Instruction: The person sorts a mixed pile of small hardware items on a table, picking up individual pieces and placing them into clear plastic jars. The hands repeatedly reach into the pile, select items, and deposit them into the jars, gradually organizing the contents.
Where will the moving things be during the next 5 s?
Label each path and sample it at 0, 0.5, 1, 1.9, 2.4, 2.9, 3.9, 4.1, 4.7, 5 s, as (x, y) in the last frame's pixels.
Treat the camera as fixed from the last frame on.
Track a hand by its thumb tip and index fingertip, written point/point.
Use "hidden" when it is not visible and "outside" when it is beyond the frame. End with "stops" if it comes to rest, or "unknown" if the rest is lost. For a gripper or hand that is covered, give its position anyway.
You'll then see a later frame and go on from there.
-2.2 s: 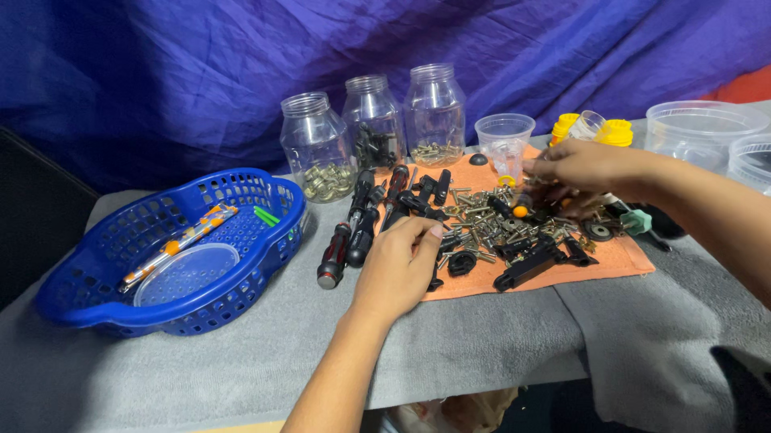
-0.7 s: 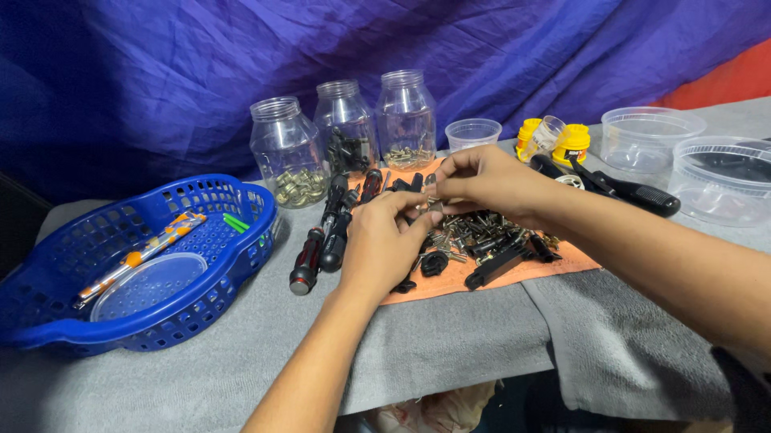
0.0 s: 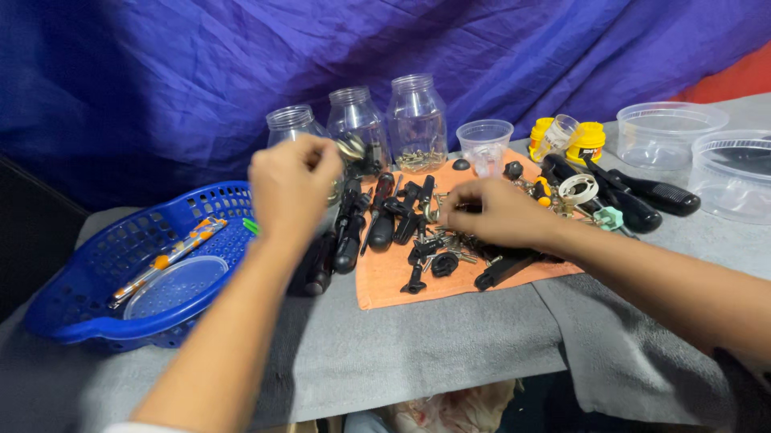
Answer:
round silver cam fitting: (349, 148) (273, 78) hidden hidden hidden hidden hidden hidden hidden hidden
round silver cam fitting: (431, 214) (431, 214) (431, 214) (404, 199) (402, 187) (402, 186) hidden hidden hidden hidden
left hand: (332, 146)/(329, 145) (258, 75)/(251, 77) (317, 116)/(311, 110) (390, 213)/(392, 219) (374, 178)/(375, 174) (397, 196)/(401, 183) (283, 117)/(276, 105) (354, 151)/(350, 136) (406, 232)/(408, 221) (409, 236)/(411, 228)
right hand: (443, 220)/(444, 218) (452, 234)/(452, 230) (466, 207)/(455, 202) (438, 230)/(410, 218) (429, 240)/(406, 204) (433, 244)/(403, 198) (432, 240)/(414, 211) (440, 236)/(429, 226) (493, 243)/(483, 219) (483, 238)/(478, 226)

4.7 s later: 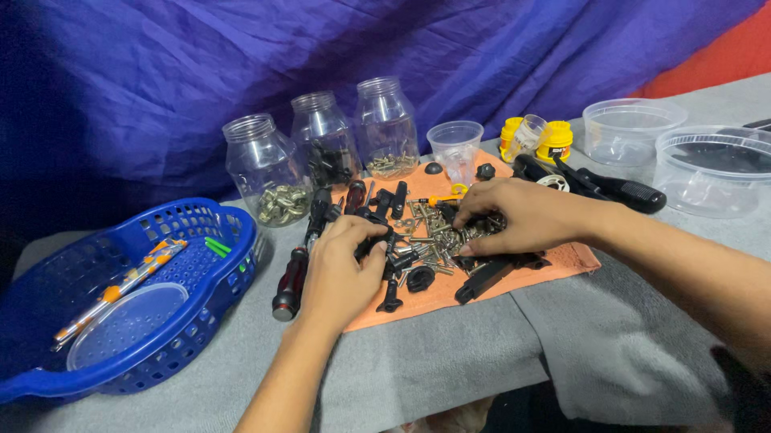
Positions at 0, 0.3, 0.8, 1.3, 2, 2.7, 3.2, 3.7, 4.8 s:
black rectangular plastic bracket: hidden hidden hidden hidden hidden (529, 165) (549, 133) (495, 168) (514, 171)
right hand: (467, 251)/(457, 227) (458, 246)/(452, 233) (454, 266)/(440, 236) (453, 243)/(455, 223) (469, 215)/(479, 202) (506, 182)/(511, 169) (545, 160)/(540, 140) (502, 179)/(503, 134) (493, 154)/(491, 161)

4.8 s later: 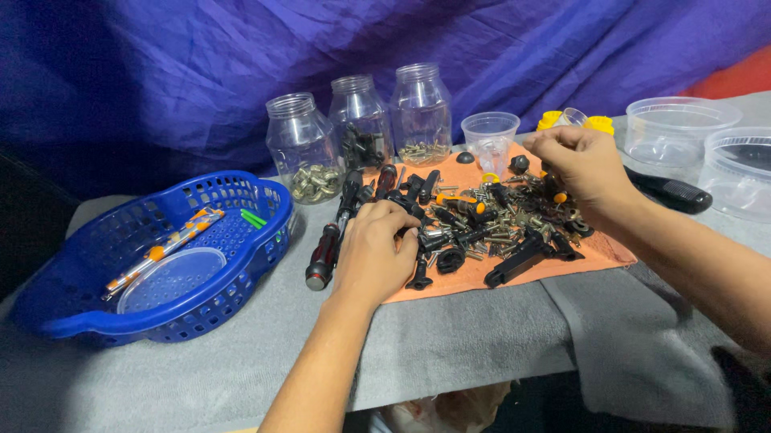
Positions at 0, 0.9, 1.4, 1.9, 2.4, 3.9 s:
black rectangular plastic bracket: (552, 162) (456, 182) (358, 74) (347, 104) (354, 102) (354, 102)
left hand: (410, 233)/(414, 228) (446, 181)/(437, 168) (352, 75)/(346, 60) (335, 69)/(338, 57) (362, 157)/(358, 141) (374, 216)/(379, 200)
right hand: (533, 143)/(529, 151) (436, 203)/(430, 148) (475, 197)/(484, 138) (483, 209)/(483, 165) (439, 182)/(423, 174) (378, 65)/(368, 61)

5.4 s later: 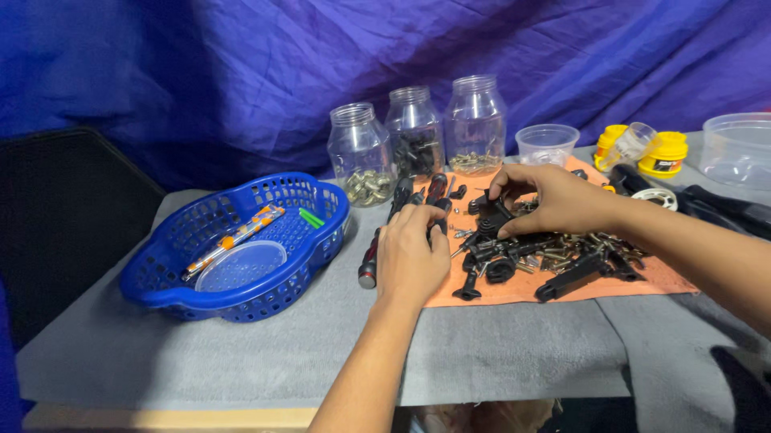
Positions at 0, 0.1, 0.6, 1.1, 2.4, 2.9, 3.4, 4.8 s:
long black plastic bar: (570, 278) (570, 278) (570, 278) (570, 278) (570, 278) (570, 278) (567, 232) (487, 201)
black plastic latch: (492, 213) (493, 210) (470, 206) (441, 115) hidden hidden hidden hidden
left hand: (438, 228)/(441, 217) (449, 229)/(445, 219) (461, 224)/(457, 208) (441, 219)/(427, 188) (445, 227)/(445, 211) (503, 274)/(484, 259) (496, 262)/(478, 255) (467, 217)/(456, 207)
right hand: (502, 237)/(492, 203) (502, 234)/(495, 198) (482, 230)/(464, 194) (460, 122)/(453, 112) (537, 250)/(516, 217) (564, 304)/(525, 242) (556, 250)/(556, 236) (565, 228)/(539, 212)

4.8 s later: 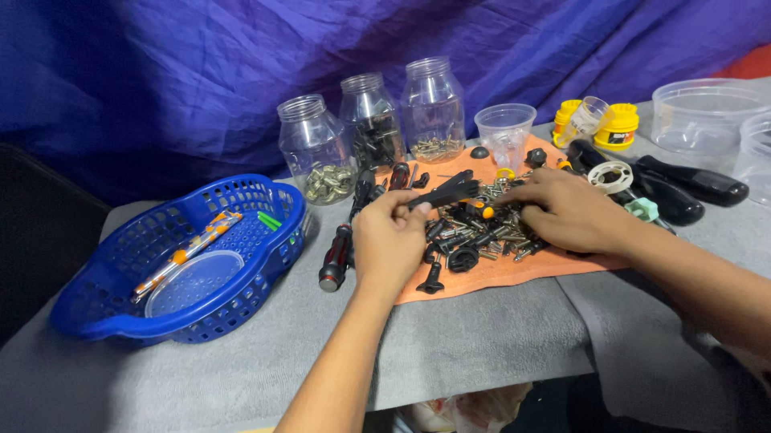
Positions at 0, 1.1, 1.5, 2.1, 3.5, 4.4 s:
long black plastic bar: (443, 192) (318, 34) hidden hidden hidden hidden
left hand: (424, 210)/(414, 200) (331, 35)/(319, 26) (344, 50)/(341, 26) (427, 166)/(428, 153) (438, 240)/(443, 218) (437, 238)/(443, 222)
right hand: (523, 214)/(497, 199) (514, 204)/(502, 188) (519, 209)/(502, 191) (513, 225)/(494, 212) (498, 215)/(494, 199) (507, 220)/(500, 215)

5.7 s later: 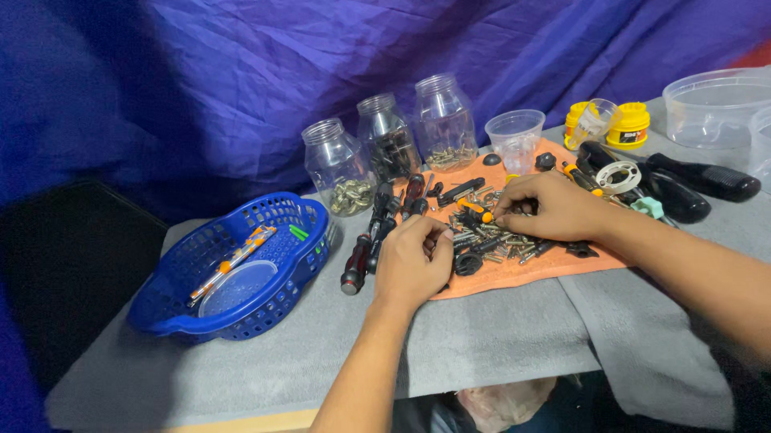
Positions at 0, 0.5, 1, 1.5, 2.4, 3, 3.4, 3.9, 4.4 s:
small orange and black screwdriver: (475, 209) (475, 209) (475, 209) (475, 209) (498, 197) (511, 195) (503, 195) hidden hidden
red and black handled screwdriver: (357, 263) (357, 263) (357, 263) (357, 263) (357, 263) (357, 263) (337, 266) stops
left hand: (448, 233)/(443, 234) (437, 225)/(436, 229) (418, 225)/(422, 216) (415, 224)/(420, 215) (439, 240)/(442, 232) (423, 241)/(426, 230) (416, 236)/(418, 228) (402, 221)/(406, 211) (393, 219)/(397, 210)
right hand: (503, 226)/(501, 218) (500, 244)/(496, 224) (504, 202)/(499, 197) (470, 193)/(454, 171) (505, 206)/(500, 191) (510, 209)/(494, 188) (499, 218)/(497, 206) (466, 232)/(455, 226) (477, 229)/(471, 221)

